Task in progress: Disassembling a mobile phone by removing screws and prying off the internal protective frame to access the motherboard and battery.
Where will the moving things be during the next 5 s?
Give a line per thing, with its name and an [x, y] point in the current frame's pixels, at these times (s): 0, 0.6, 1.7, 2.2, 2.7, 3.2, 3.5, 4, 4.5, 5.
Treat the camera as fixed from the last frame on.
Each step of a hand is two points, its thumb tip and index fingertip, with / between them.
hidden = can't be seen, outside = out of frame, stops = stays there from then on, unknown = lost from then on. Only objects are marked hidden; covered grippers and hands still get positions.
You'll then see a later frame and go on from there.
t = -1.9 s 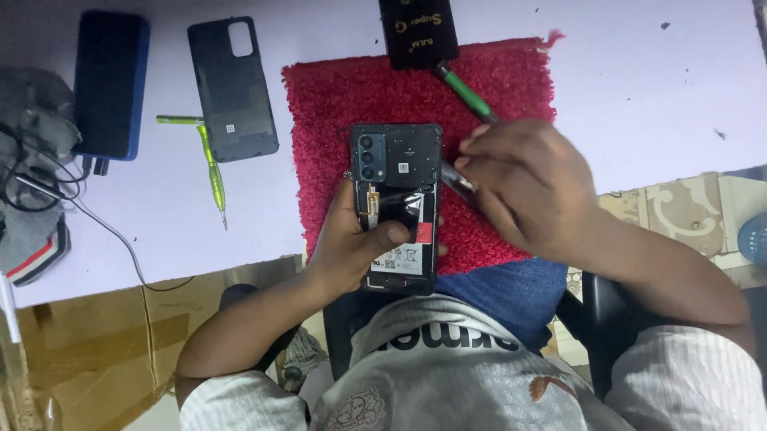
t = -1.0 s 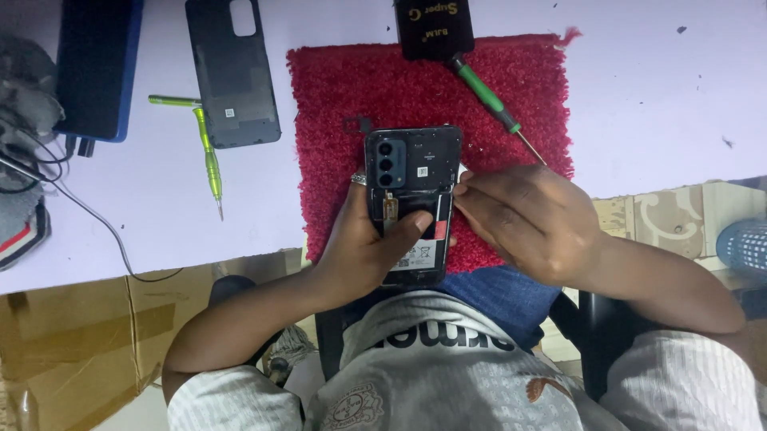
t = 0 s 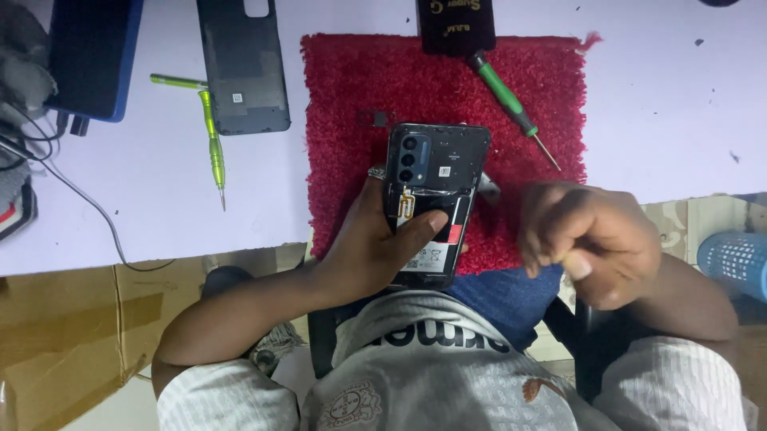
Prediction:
opened black smartphone: [431, 204] [410, 189] [424, 178] [422, 178] [420, 165] [420, 156] [419, 159] [396, 169] stops
left hand: [436, 213]/[434, 185] [421, 196]/[405, 156] [422, 207]/[427, 141] [434, 215]/[437, 150] [417, 200]/[429, 160] [398, 183]/[424, 155] [403, 192]/[427, 145] [413, 233]/[375, 118] [434, 236]/[369, 122] [434, 236]/[368, 129]
right hand: [561, 251]/[554, 261] [444, 275]/[445, 209] [481, 253]/[438, 209] [470, 243]/[438, 205] [457, 220]/[444, 186] [451, 212]/[469, 169] [453, 227]/[462, 174] [435, 286]/[433, 217] [448, 250]/[446, 243] [446, 246]/[450, 240]

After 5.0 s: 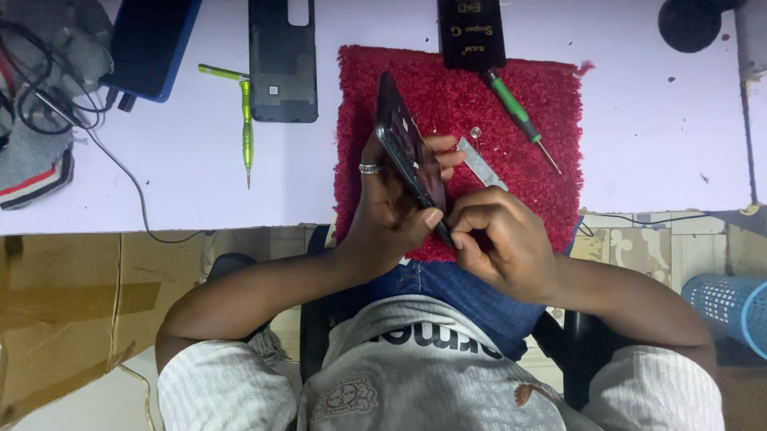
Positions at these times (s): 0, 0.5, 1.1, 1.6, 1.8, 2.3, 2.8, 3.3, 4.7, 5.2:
opened black smartphone: [415, 158] [405, 155] [400, 159] [394, 156] [395, 155] [400, 160] [401, 162] [419, 169] [483, 213] [440, 166]
left hand: [445, 219]/[395, 122] [430, 202]/[397, 122] [417, 199]/[398, 127] [415, 196]/[387, 124] [417, 199]/[386, 124] [415, 199]/[405, 132] [409, 206]/[426, 143] [405, 198]/[429, 166] [360, 182]/[479, 193] [405, 174]/[383, 132]
right hand: [453, 232]/[456, 229] [476, 256]/[476, 250] [468, 252]/[472, 234] [451, 247]/[450, 244] [449, 244]/[451, 238] [458, 252]/[457, 247] [552, 235]/[547, 239] [448, 259]/[446, 249] [581, 196]/[560, 176] [497, 206]/[495, 164]

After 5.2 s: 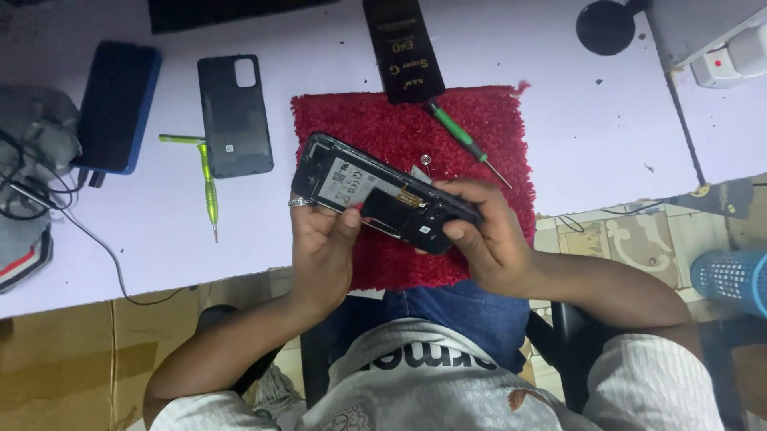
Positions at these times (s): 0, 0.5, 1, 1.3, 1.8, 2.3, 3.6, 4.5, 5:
opened black smartphone: [386, 193] [378, 191] [372, 201] [372, 211] [376, 210] [378, 214] [377, 209] [375, 200] [373, 194]
left hand: [351, 206]/[329, 169] [375, 217]/[342, 169] [385, 230]/[342, 176] [390, 236]/[373, 189] [395, 238]/[381, 191] [395, 240]/[383, 199] [391, 238]/[384, 197] [385, 228]/[369, 182] [383, 226]/[354, 177]
right hand: [444, 222]/[440, 182] [432, 230]/[429, 189] [439, 212]/[436, 199] [443, 210]/[420, 205] [441, 203]/[409, 210] [446, 206]/[415, 218] [447, 213]/[413, 216] [458, 195]/[428, 181] [441, 200]/[438, 196]

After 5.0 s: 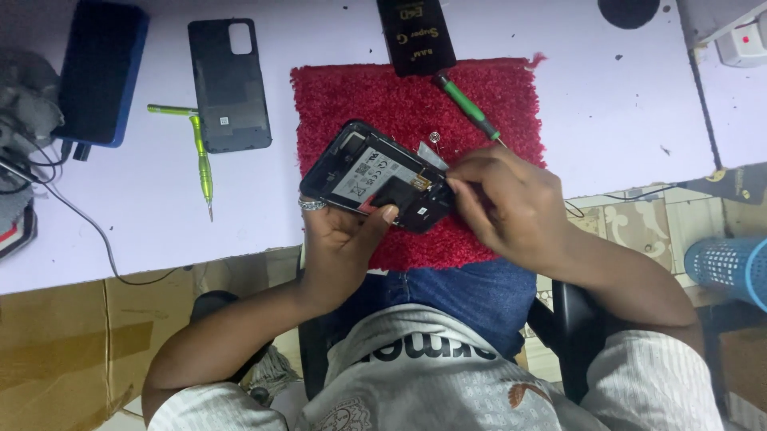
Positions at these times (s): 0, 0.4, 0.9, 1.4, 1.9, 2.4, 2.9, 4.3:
left hand: [389, 210]/[358, 157] [382, 199]/[338, 151] [375, 198]/[334, 150] [383, 204]/[339, 158] [385, 210]/[341, 164] [380, 193]/[337, 149] [378, 202]/[332, 155] [375, 199]/[328, 150]
right hand: [450, 183]/[447, 178] [463, 174]/[462, 172] [548, 204]/[556, 212] [449, 184]/[454, 174] [451, 174]/[459, 176] [470, 184]/[472, 179] [498, 193]/[512, 188] [474, 164]/[497, 120]

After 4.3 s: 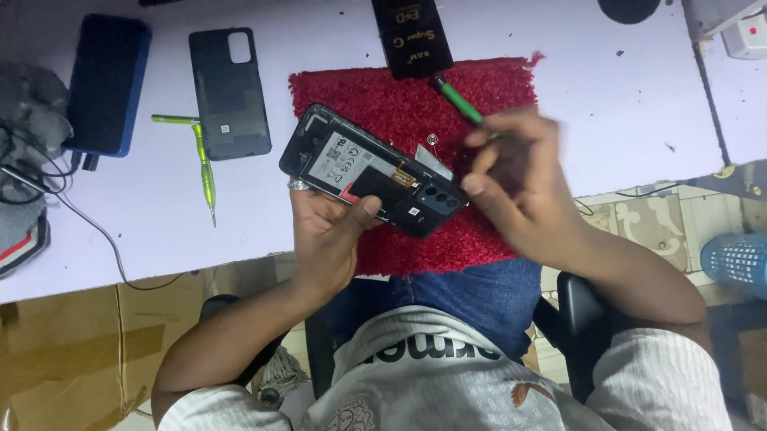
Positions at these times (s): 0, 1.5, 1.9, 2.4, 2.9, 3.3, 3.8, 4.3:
left hand: [371, 205]/[326, 158] [381, 209]/[337, 159] [380, 207]/[334, 161] [381, 206]/[329, 163] [384, 212]/[336, 167] [383, 212]/[336, 168] [384, 215]/[338, 170] [381, 212]/[351, 164]
right hand: [467, 170]/[488, 126] [451, 195]/[414, 191] [456, 194]/[414, 198] [457, 198]/[414, 195] [457, 202]/[411, 191] [453, 200]/[411, 195] [455, 198]/[413, 193] [457, 211]/[416, 197]

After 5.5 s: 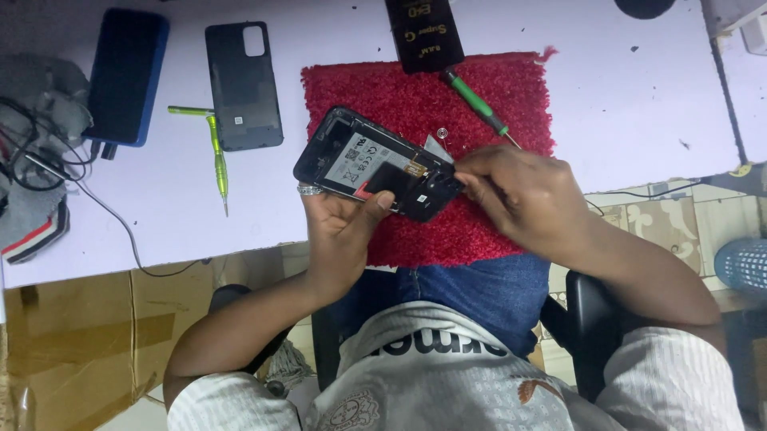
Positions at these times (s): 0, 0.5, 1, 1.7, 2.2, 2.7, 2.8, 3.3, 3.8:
opened black smartphone: [379, 164] [375, 158] [380, 164] [377, 155] [415, 157] stops
blue smartphone: [127, 78] [127, 78] [127, 78] [127, 78] [127, 78] [149, 59] [124, 53] [174, 26] [497, 182]
thin black charging cable: [653, 195] [653, 195] [653, 195] [653, 195] hidden hidden hidden [744, 160] [711, 186]
left hand: [382, 191]/[333, 150] [377, 186]/[331, 143] [383, 190]/[339, 147] [374, 183]/[329, 144] [277, 143]/[276, 117] [190, 79]/[138, 80] [159, 73]/[114, 73] [222, 57]/[147, 40] [534, 185]/[518, 110]
right hand: [459, 177]/[457, 175] [464, 168]/[465, 166] [464, 176]/[463, 173] [515, 166]/[515, 182] [558, 206]/[564, 196] outside/[751, 188] outside [746, 179]/outside [643, 248]/[629, 251]

